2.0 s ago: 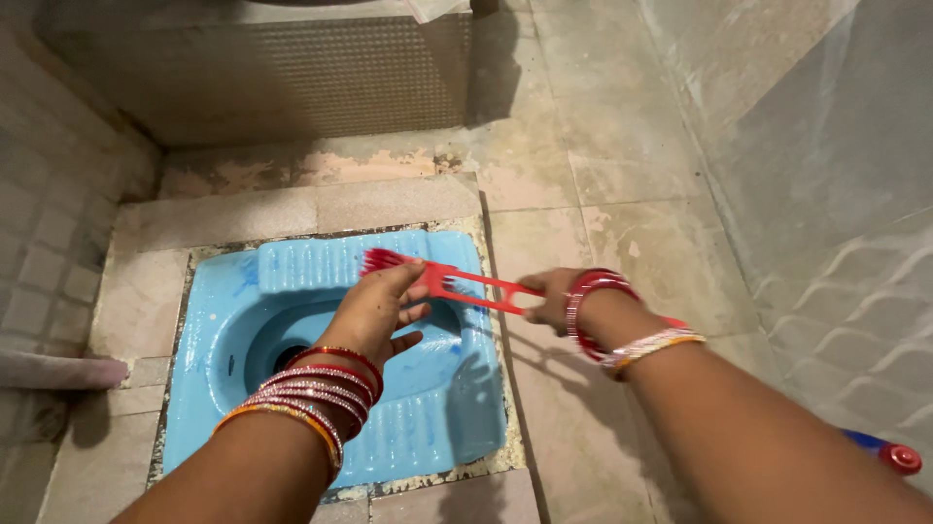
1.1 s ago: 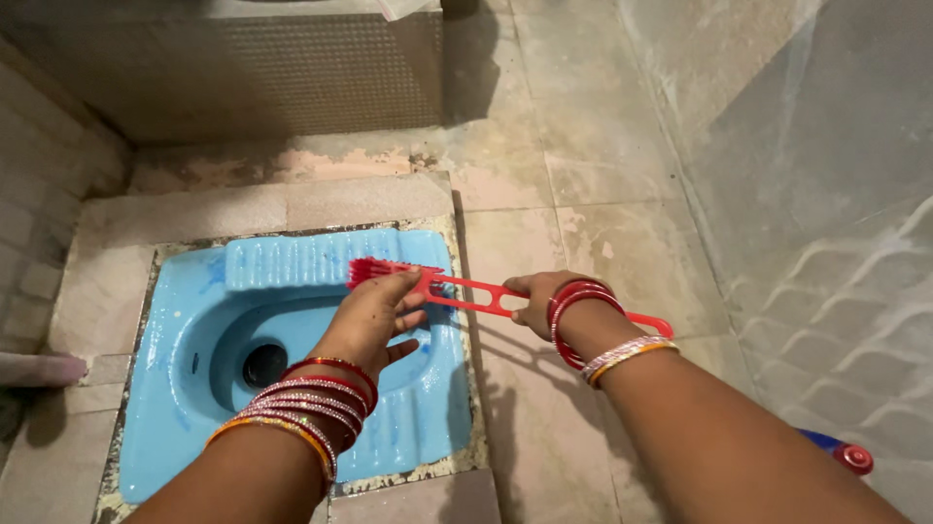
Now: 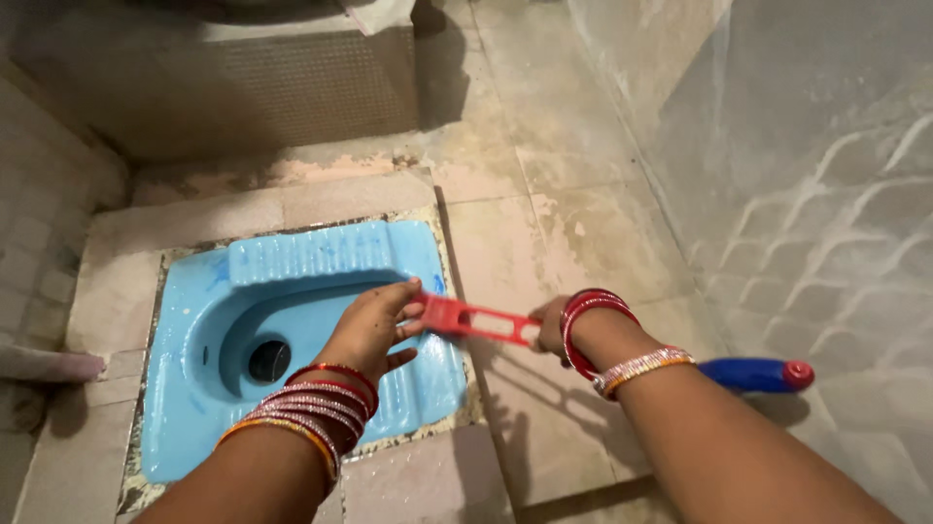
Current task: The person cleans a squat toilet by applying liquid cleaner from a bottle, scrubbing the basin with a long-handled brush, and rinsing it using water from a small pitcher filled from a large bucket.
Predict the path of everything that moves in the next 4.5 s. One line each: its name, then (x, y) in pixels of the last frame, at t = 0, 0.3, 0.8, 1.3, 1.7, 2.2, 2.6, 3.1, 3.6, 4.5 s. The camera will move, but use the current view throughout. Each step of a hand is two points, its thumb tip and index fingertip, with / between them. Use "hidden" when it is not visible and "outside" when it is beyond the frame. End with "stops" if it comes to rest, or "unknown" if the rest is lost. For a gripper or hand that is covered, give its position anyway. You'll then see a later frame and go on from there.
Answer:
red long-handled toilet brush: (493, 323) (491, 335) (492, 351) (480, 380) (455, 350) (429, 326) (396, 280) (396, 333) (390, 288) (344, 355)
left hand: (414, 281)/(419, 289) (417, 306)/(419, 310) (396, 346)/(400, 345) (385, 350)/(396, 348) (367, 339)/(378, 340) (340, 296)/(349, 307) (309, 286)/(323, 296) (309, 278)/(316, 298) (311, 279)/(319, 293) (235, 314)/(252, 327)
right hand: (533, 348)/(530, 317) (526, 362)/(530, 341) (521, 386)/(531, 354) (521, 412)/(521, 388) (500, 385)/(476, 340) (448, 316)/(430, 295) (432, 283)/(414, 268) (398, 326)/(382, 314) (399, 314)/(385, 303) (387, 346)/(374, 336)

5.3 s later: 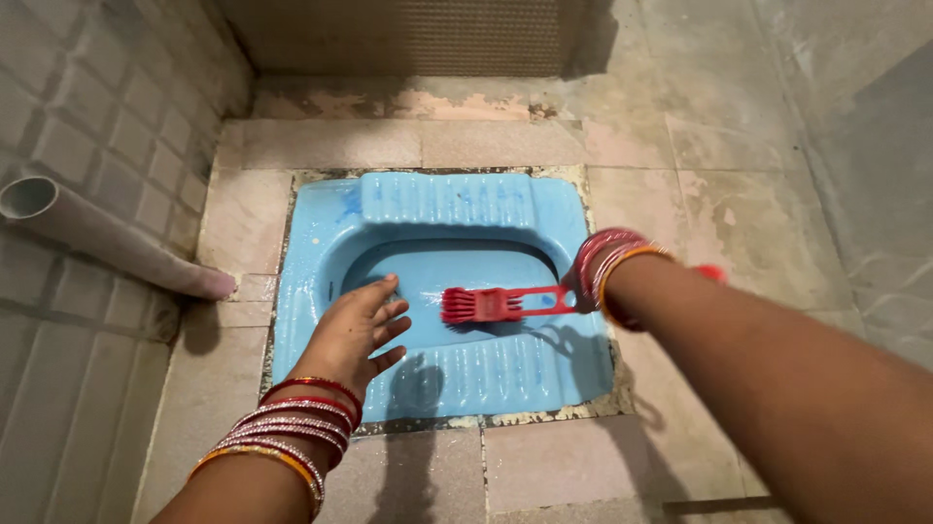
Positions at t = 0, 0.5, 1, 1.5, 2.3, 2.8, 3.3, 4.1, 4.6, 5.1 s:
red long-handled toilet brush: (532, 301) (461, 328) (491, 321) (558, 282) (572, 280) (579, 274) (558, 316) (495, 305) (524, 271) (477, 263)
left hand: (392, 276)/(390, 289) (412, 281)/(418, 296) (445, 278)/(439, 289) (467, 278)/(455, 287) (506, 275)/(493, 283) (526, 276)/(514, 282) (520, 272)/(508, 285) (462, 263)/(456, 276) (425, 241)/(423, 251) (404, 247)/(403, 261)
right hand: (578, 320)/(567, 307) (513, 344)/(490, 325) (539, 343)/(505, 308) (637, 327)/(587, 289) (638, 300)/(603, 277) (641, 293)/(612, 265) (638, 350)/(588, 308) (573, 322)/(535, 297) (613, 291)/(564, 263) (551, 272)/(506, 250)

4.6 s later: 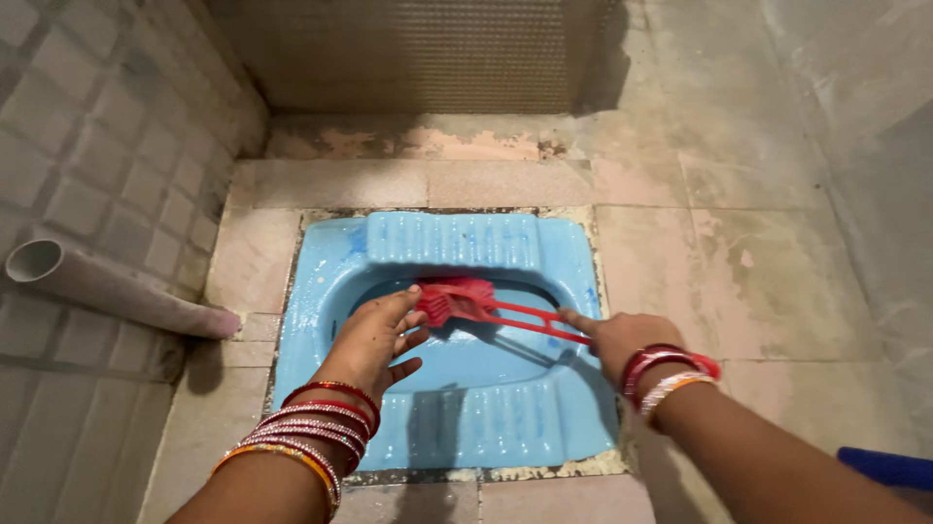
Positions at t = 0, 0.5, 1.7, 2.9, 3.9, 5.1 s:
red long-handled toilet brush: (520, 317) (472, 309) (560, 333) (489, 387) (453, 390) (548, 465)
left hand: (415, 291)/(416, 297) (393, 296)/(396, 307) (448, 302)/(450, 308) (480, 308)/(463, 315) (431, 326)/(426, 337) (397, 482)/(397, 443)
right hand: (611, 343)/(562, 310) (547, 321)/(503, 296) (641, 370)/(607, 329) (535, 421)/(544, 415) (495, 425)/(508, 414) (596, 515)/(600, 493)

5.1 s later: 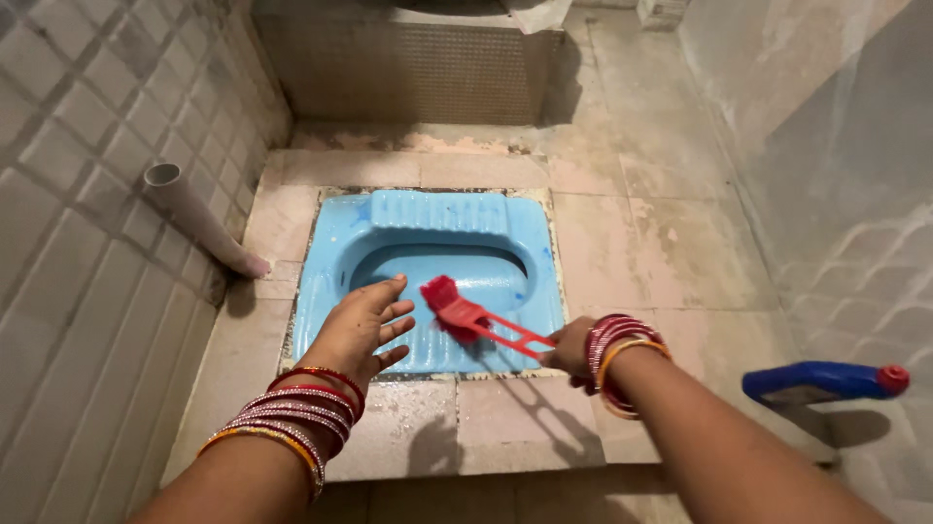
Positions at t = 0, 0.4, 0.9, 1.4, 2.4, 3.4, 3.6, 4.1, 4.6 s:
red long-handled toilet brush: (506, 332) (536, 347) (427, 391) (597, 370) (626, 453) (611, 468) (615, 452) (628, 452) (623, 467)
left hand: (401, 278)/(398, 286) (387, 298)/(386, 307) (405, 328)/(404, 337) (516, 376)/(505, 375) (659, 523)/(643, 522) outside outside/(595, 520) outside outside
right hand: (539, 357)/(545, 356) (559, 383)/(570, 386) (462, 438)/(469, 415) (629, 436)/(641, 403) outside outside outside outside outside

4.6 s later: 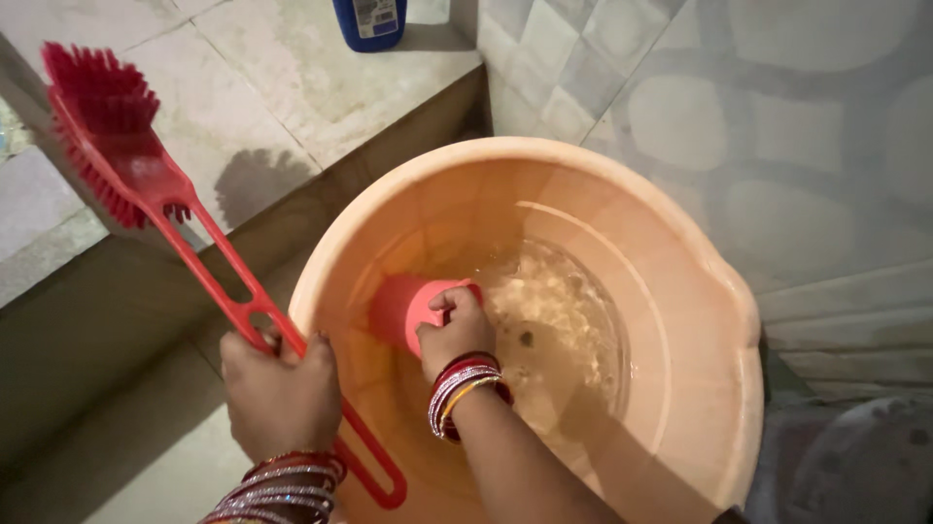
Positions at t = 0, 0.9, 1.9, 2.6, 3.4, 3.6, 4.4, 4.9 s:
red long-handled toilet brush: (219, 262) (227, 238) (173, 234) outside outside outside outside outside
small pink plastic pitcher: (420, 313) (425, 354) (393, 238) hidden hidden hidden hidden hidden
left hand: (318, 337)/(271, 346) (324, 329)/(272, 335) (247, 311)/(218, 313) outside outside outside outside outside
right hand: (422, 324)/(437, 306) (422, 329)/(441, 323) (442, 331)/(425, 320) outside/(26, 262) outside outside outside outside

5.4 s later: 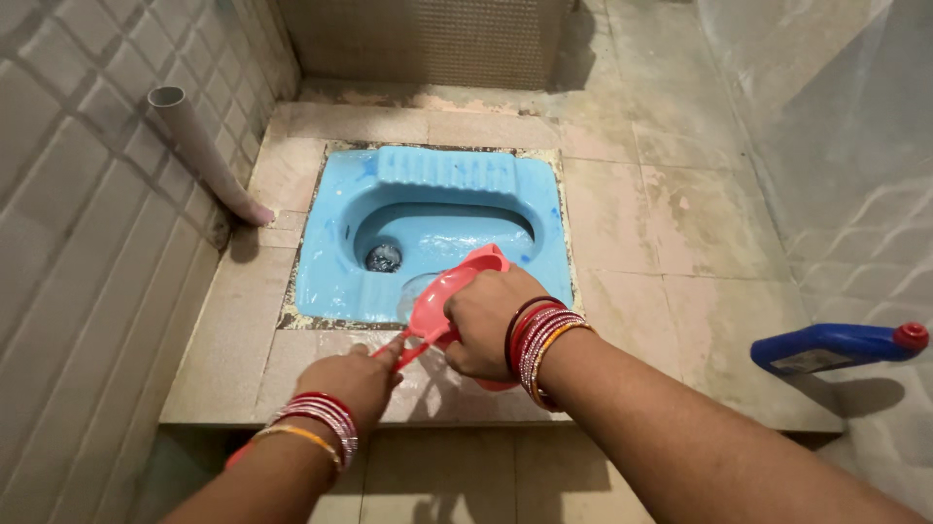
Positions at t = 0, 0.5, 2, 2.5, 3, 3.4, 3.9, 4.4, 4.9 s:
red long-handled toilet brush: (404, 349) (266, 325) (511, 327) (427, 309) (435, 305) (453, 299) (542, 361) (618, 413) (644, 409)
small pink plastic pitcher: (452, 300) (432, 286) (617, 364) (620, 365) (645, 379) (658, 410) outside outside outside
left hand: (392, 379)/(395, 344) (239, 374)/(236, 343) (489, 373)/(486, 330) (400, 358)/(400, 319) (412, 352)/(406, 315) (453, 367)/(420, 355) (546, 443)/(513, 426) (604, 488)/(572, 467) (626, 478)/(597, 453)
right hand: (456, 348)/(480, 340) (437, 337)/(461, 325) (561, 322)/(595, 309) (564, 314)/(593, 308) (586, 323)/(620, 320) (618, 354)/(639, 350) (710, 510)/(736, 511) outside outside

